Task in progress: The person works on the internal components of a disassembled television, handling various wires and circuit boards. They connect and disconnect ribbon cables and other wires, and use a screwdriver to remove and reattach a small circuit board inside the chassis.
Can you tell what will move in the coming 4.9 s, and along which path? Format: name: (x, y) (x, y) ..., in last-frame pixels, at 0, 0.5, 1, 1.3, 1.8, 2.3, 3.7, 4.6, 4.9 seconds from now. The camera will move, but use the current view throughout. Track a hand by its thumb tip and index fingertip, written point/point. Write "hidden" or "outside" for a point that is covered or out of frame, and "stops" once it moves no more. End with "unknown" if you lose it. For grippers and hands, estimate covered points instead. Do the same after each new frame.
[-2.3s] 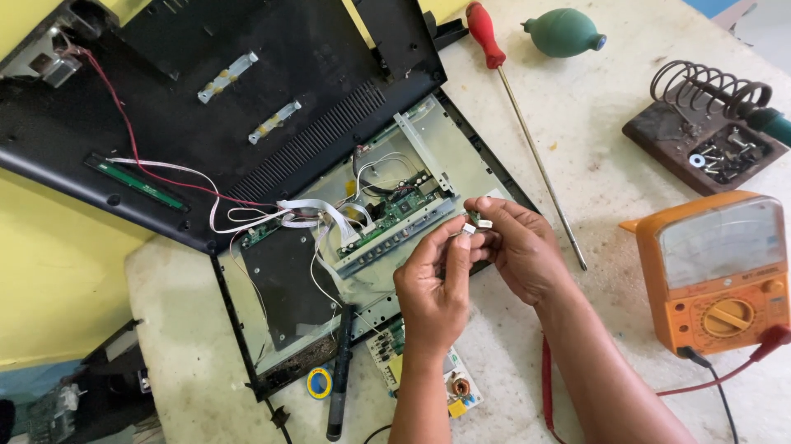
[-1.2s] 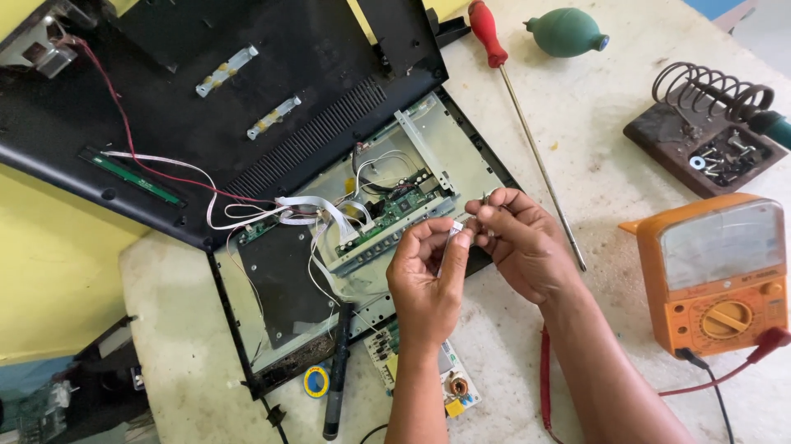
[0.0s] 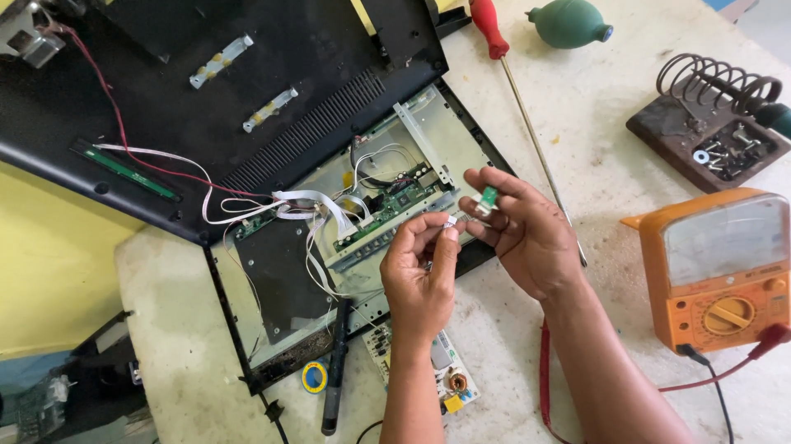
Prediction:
small green circuit board: (487, 200) (480, 198) (483, 202) (482, 202) (479, 205) (485, 216) (502, 230) (515, 221) (514, 220)
thin ribbon cable with white connector: (350, 297) (350, 297) (351, 294) (351, 288) (351, 287) (350, 286) (376, 269) (382, 270) (384, 273)
left hand: (451, 229)/(448, 217) (456, 229)/(453, 217) (457, 234)/(455, 222) (460, 234)/(457, 221) (457, 234)/(455, 224) (464, 244)/(463, 236) (482, 236)/(492, 232) (500, 244)/(514, 242) (502, 239)/(512, 234)
right hand: (497, 203)/(486, 171) (487, 208)/(489, 167) (492, 200)/(484, 181) (488, 200)/(484, 181) (476, 213)/(477, 185) (475, 234)/(478, 202) (551, 198)/(552, 187) (542, 225)/(534, 212) (543, 222)/(536, 212)

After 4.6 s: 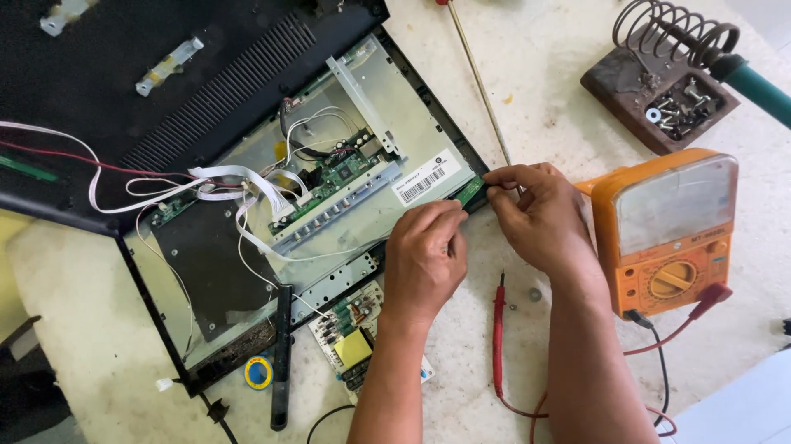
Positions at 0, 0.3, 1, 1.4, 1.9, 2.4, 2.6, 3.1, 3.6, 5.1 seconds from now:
small green circuit board: (467, 192) (467, 190) (468, 192) (468, 193) (463, 194) (461, 191) (462, 193) (459, 196) (458, 194) (450, 204)
left hand: (452, 219)/(466, 215) (454, 213)/(464, 206) (450, 213)/(465, 209) (452, 212)/(467, 209) (442, 212)/(448, 211) (445, 210)/(456, 210) (438, 211)/(446, 206) (420, 216)/(434, 202) (442, 215)/(448, 204) (280, 263)/(277, 248)
right hand: (495, 195)/(488, 180) (496, 192)/(490, 181) (496, 192)/(488, 180) (497, 192)/(487, 179) (488, 197)/(480, 175) (480, 182)/(483, 177) (479, 185)/(485, 181) (480, 193)/(487, 187) (474, 197)/(487, 183) (454, 192)/(468, 184)

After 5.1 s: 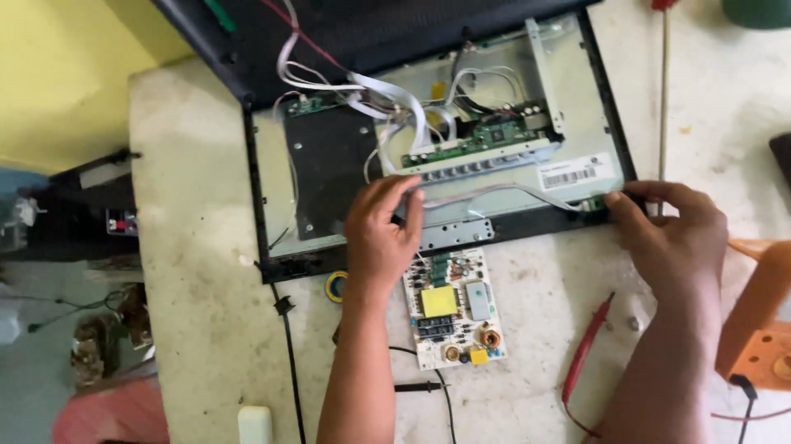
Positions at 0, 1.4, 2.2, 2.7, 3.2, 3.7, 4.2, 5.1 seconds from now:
thin ribbon cable with white connector: (451, 197) (455, 199) (467, 197) (463, 200) (445, 204) stops
right hand: (611, 194)/(623, 192) (562, 190)/(576, 191) (564, 185)/(574, 189) (566, 188)/(573, 189) (559, 185)/(578, 186) (558, 186)/(576, 187) (556, 186)/(576, 185) (557, 188)/(572, 190)

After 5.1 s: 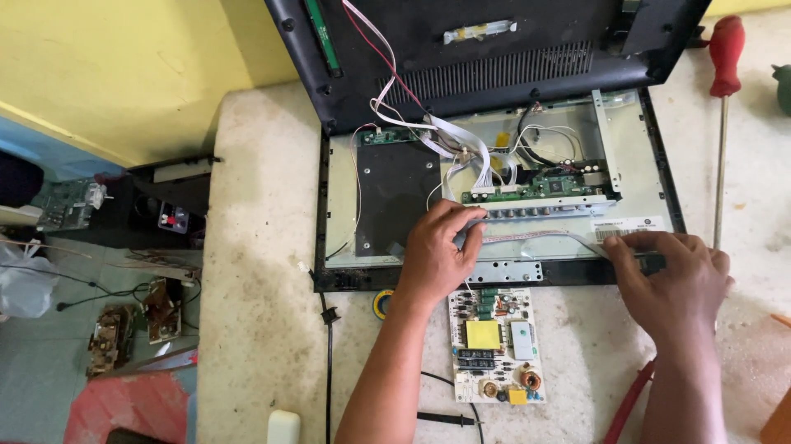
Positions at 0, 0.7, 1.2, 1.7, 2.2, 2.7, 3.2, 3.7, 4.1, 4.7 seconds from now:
small green circuit board: (650, 261) (649, 263) (650, 259) (653, 261) (653, 261) (653, 260) (652, 260) (651, 258) (657, 263) (667, 271)
left hand: (480, 226)/(484, 213) (481, 226)/(484, 214) (483, 226)/(487, 211) (483, 223)/(487, 213) (483, 224)/(487, 212) (484, 224)/(488, 212) (484, 224)/(487, 211) (483, 224)/(488, 212) (488, 233)/(489, 222) (485, 348)/(477, 324)
right hand: (609, 241)/(623, 245) (609, 241)/(625, 246) (609, 241)/(626, 244) (611, 240)/(628, 246) (612, 241)/(631, 243) (609, 239)/(628, 245) (609, 240)/(625, 244) (616, 228)/(634, 241) (615, 242)/(624, 245) (518, 336)/(525, 327)

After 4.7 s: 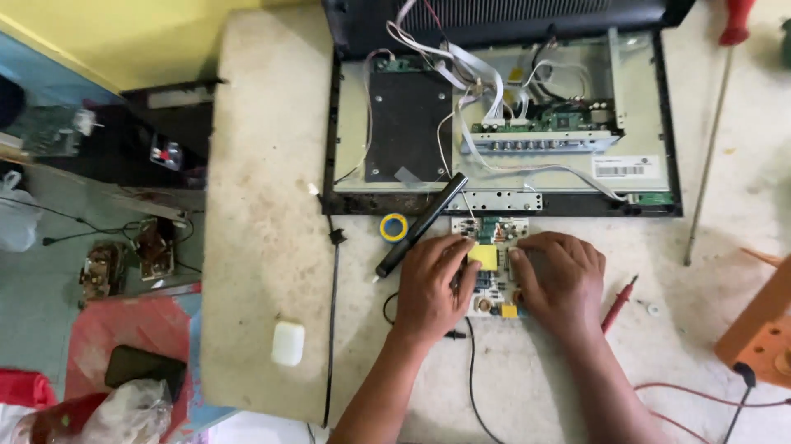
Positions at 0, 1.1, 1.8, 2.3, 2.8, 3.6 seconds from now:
left hand: (481, 260)/(476, 239) (489, 259)/(474, 239) (369, 214)/(360, 203) (333, 179)/(318, 167) (337, 179)/(327, 184) outside
right hand: (511, 254)/(519, 247) (517, 249)/(538, 229) (566, 222)/(580, 214) (635, 175)/(672, 158) (641, 181)/(664, 163) (648, 177)/(665, 158)

